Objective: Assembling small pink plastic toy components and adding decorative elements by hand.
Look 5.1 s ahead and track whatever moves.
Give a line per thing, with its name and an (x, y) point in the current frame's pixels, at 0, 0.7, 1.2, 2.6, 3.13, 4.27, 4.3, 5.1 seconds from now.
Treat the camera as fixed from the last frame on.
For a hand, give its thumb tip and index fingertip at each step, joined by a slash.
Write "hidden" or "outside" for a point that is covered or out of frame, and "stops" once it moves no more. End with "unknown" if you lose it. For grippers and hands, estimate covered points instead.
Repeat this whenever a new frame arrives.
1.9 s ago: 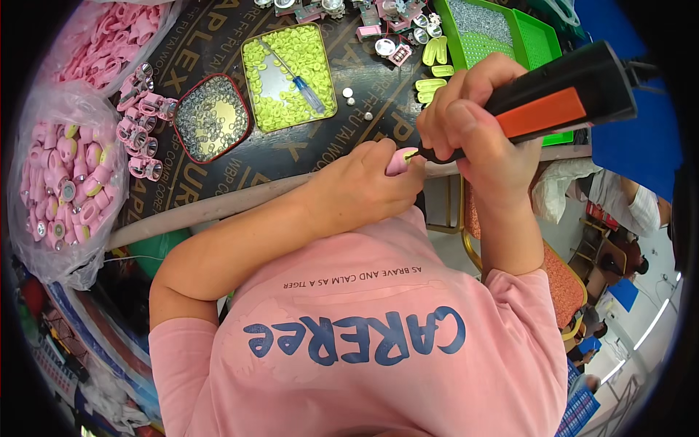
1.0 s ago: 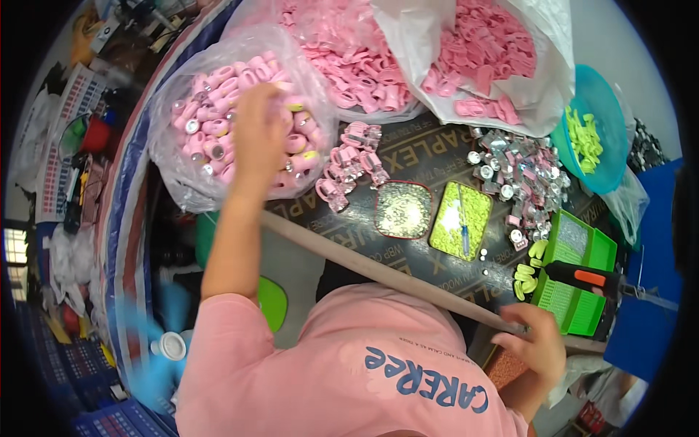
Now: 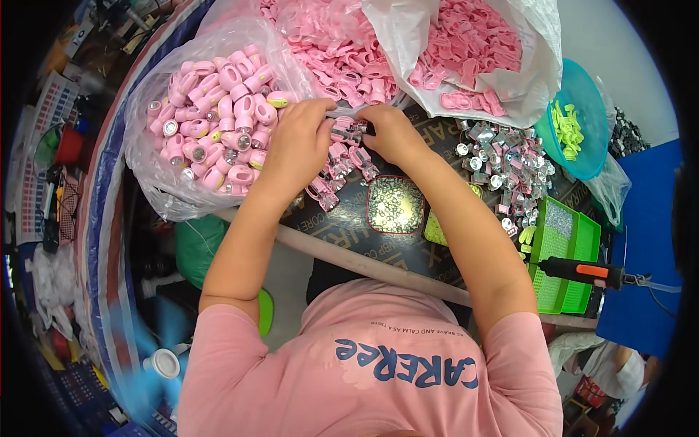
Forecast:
pink flashlight half with LED and batteries: (347, 128) (404, 170) (419, 187) (409, 165) (382, 167) (408, 191) (409, 192) (423, 193)
pink flashlight cover shell: hidden hidden hidden (452, 105) (420, 105) (409, 184) (410, 184) (426, 182)
left hand: (331, 124)/(333, 107) (406, 160)/(409, 142) (414, 175)/(422, 166) (398, 156)/(407, 148) (364, 153)/(382, 150) (385, 149)/(414, 167) (386, 150)/(414, 168) (421, 191)/(429, 161)
right hand: (366, 138)/(360, 117) (461, 203)/(461, 194) (454, 226)/(449, 223) (454, 147)/(449, 127) (434, 109)/(434, 97) (427, 200)/(424, 177) (428, 200)/(425, 178) (432, 210)/(439, 175)

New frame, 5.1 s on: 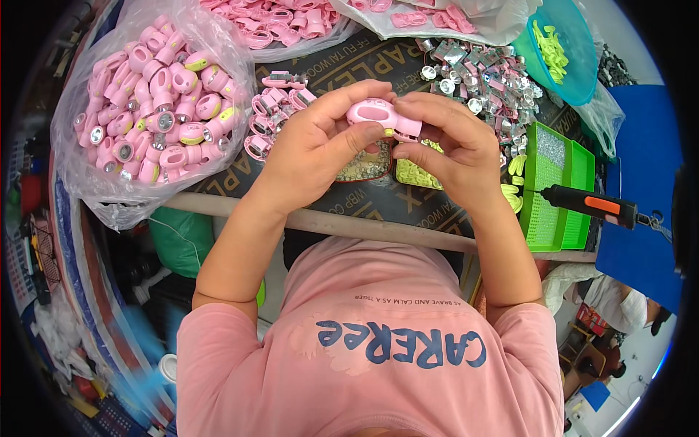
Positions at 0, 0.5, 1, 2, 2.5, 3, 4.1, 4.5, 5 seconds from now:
pink flashlight half with LED and batteries: (383, 129) (378, 127) (375, 127) (369, 124) stops
pink flashlight cover shell: (383, 115) (381, 112) (376, 111) (368, 110) (361, 107) (363, 110) (368, 115) (366, 110) (367, 109)
tiny lime green switch button: (389, 132) (382, 132) (380, 130) (374, 127) (369, 123) (373, 126) (370, 128) (368, 128) (374, 126)
left hand: (379, 127)/(385, 88) (368, 129)/(373, 80) (360, 127)/(362, 79) (347, 126)/(353, 81) (339, 124)/(348, 79) (326, 106)/(356, 82) (349, 140)/(347, 89) (342, 133)/(345, 84) (344, 125)/(348, 82)
right hand: (399, 148)/(400, 103) (401, 144)/(403, 104) (399, 139)/(398, 103) (384, 140)/(380, 98) (372, 133)/(373, 93) (374, 136)/(372, 94) (383, 143)/(388, 97) (387, 143)/(384, 98) (397, 124)/(386, 99)

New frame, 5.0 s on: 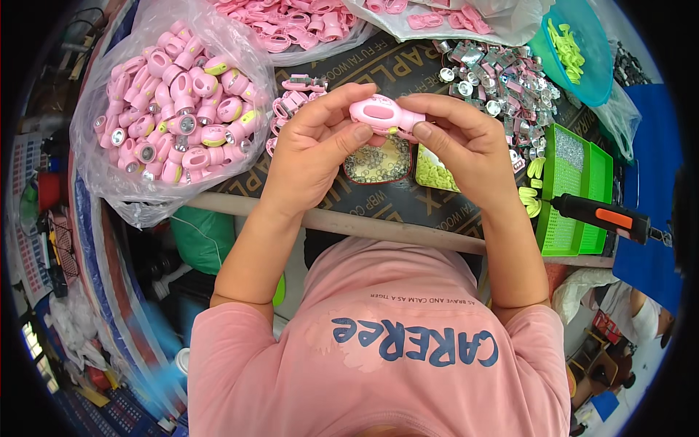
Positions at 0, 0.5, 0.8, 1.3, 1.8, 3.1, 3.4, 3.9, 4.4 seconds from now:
pink flashlight cover shell: (386, 114) (382, 118) (384, 120) (418, 110) (409, 106) (437, 101) (442, 93) (419, 89) (409, 100)
left hand: (363, 129)/(367, 86) (360, 133)/(364, 92) (365, 134)/(363, 90) (366, 131)/(365, 109) (392, 136)/(391, 110) (375, 125)/(379, 105) (382, 132)/(385, 98) (385, 132)/(379, 113) (363, 95)/(385, 98)
right hand: (416, 128)/(405, 103) (405, 147)/(399, 109) (406, 142)/(399, 107) (431, 122)/(431, 103) (416, 136)/(412, 112) (449, 121)/(449, 98) (448, 119)/(447, 92) (425, 116)/(426, 90) (434, 113)/(429, 77)

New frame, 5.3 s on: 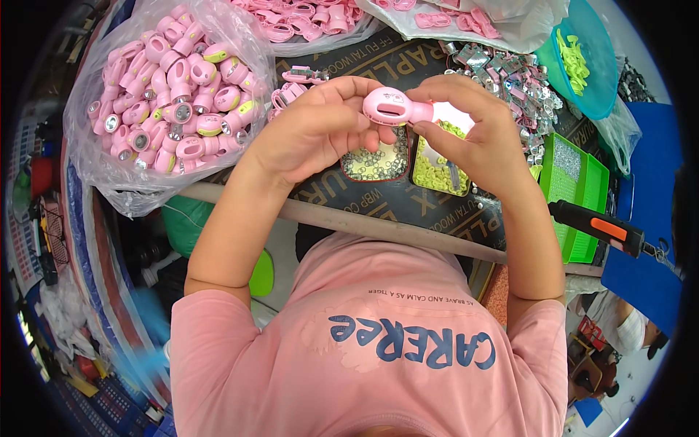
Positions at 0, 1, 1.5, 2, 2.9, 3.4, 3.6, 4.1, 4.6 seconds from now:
pink flashlight half with LED and batteries: (393, 118) (381, 108) (378, 106) (389, 115) (429, 122) (415, 129) (415, 126) (433, 136) (431, 134)
pink flashlight cover shell: (396, 107) (380, 94) (377, 92) (388, 102) (430, 110) (416, 115) (416, 112) (433, 119) (433, 121)
tiny lime green switch button: hidden (385, 110) (384, 108) (397, 115) (434, 120) (420, 126) (420, 123) (442, 138) (441, 132)
left hand: (367, 113)/(392, 95) (367, 108)/(370, 65) (362, 104)/(368, 64) (350, 99)/(380, 79) (364, 138)/(369, 133) (371, 116)/(370, 106) (370, 114)/(370, 103) (414, 146)/(416, 76) (418, 162)/(421, 78)
right hand: (425, 124)/(418, 98) (397, 124)/(395, 84) (391, 121)/(394, 85) (400, 127)/(398, 88) (436, 132)/(441, 96) (423, 141)/(428, 102) (420, 140)/(427, 101) (437, 146)/(449, 107) (431, 151)/(445, 112)

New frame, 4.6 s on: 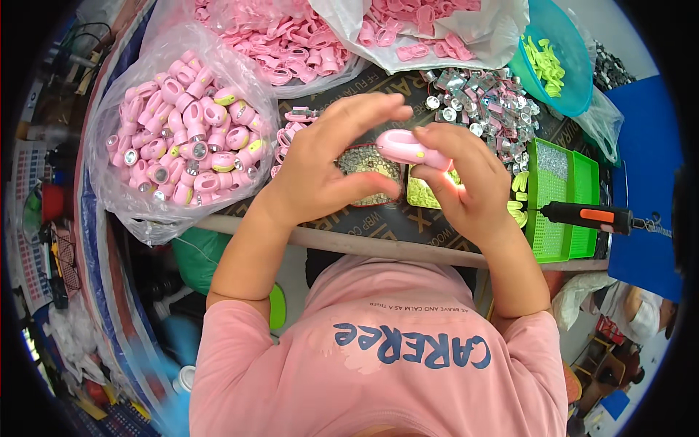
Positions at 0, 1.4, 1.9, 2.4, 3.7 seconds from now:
pink flashlight half with LED and batteries: (413, 156) (420, 173) (402, 158) (427, 168) (453, 179)
pink flashlight cover shell: (413, 145) (425, 158) (409, 138) (435, 150) (446, 176)
lime green battery cover: hidden hidden hidden (511, 224) (464, 189)
left hand: (403, 181)/(399, 111) (416, 113)/(428, 163) (384, 110)/(425, 135) (412, 116)/(445, 150) (444, 139)/(466, 158)
right hand: (415, 171)/(421, 136) (460, 165)/(447, 155) (486, 212)/(486, 203) (521, 225)/(521, 223) (470, 185)/(466, 176)

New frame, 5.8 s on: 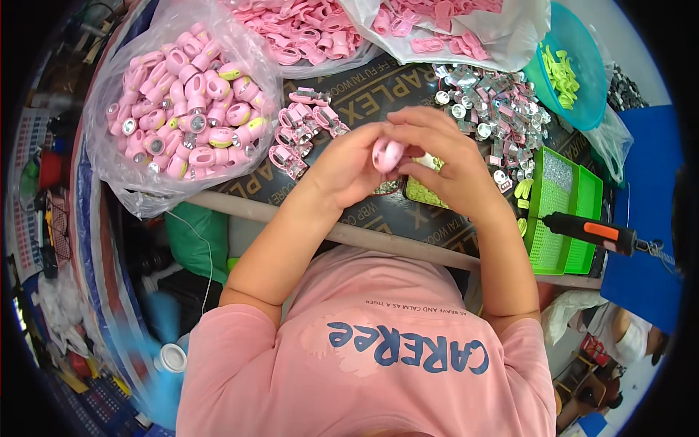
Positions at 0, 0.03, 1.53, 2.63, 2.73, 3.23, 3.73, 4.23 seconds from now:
pink flashlight half with LED and batteries: (393, 156) (394, 160) (394, 151) (381, 156) (379, 156) (382, 163) (379, 157) (372, 152)
pink flashlight cover shell: (382, 154) (383, 161) (402, 145) (390, 150) (388, 149) (393, 155) (389, 153) (386, 150)
left hand: (384, 121)/(407, 131) (384, 122)/(408, 132) (386, 154)/(390, 128) (379, 164)/(375, 138) (379, 165)/(374, 139) (384, 164)/(370, 128) (379, 178)/(370, 143) (371, 150)/(372, 133)
right hand: (410, 164)/(397, 131) (405, 169)/(390, 135) (400, 144)/(395, 129) (393, 150)/(383, 134) (394, 149)/(384, 131) (393, 169)/(389, 146) (388, 174)/(387, 141) (376, 160)/(380, 132)

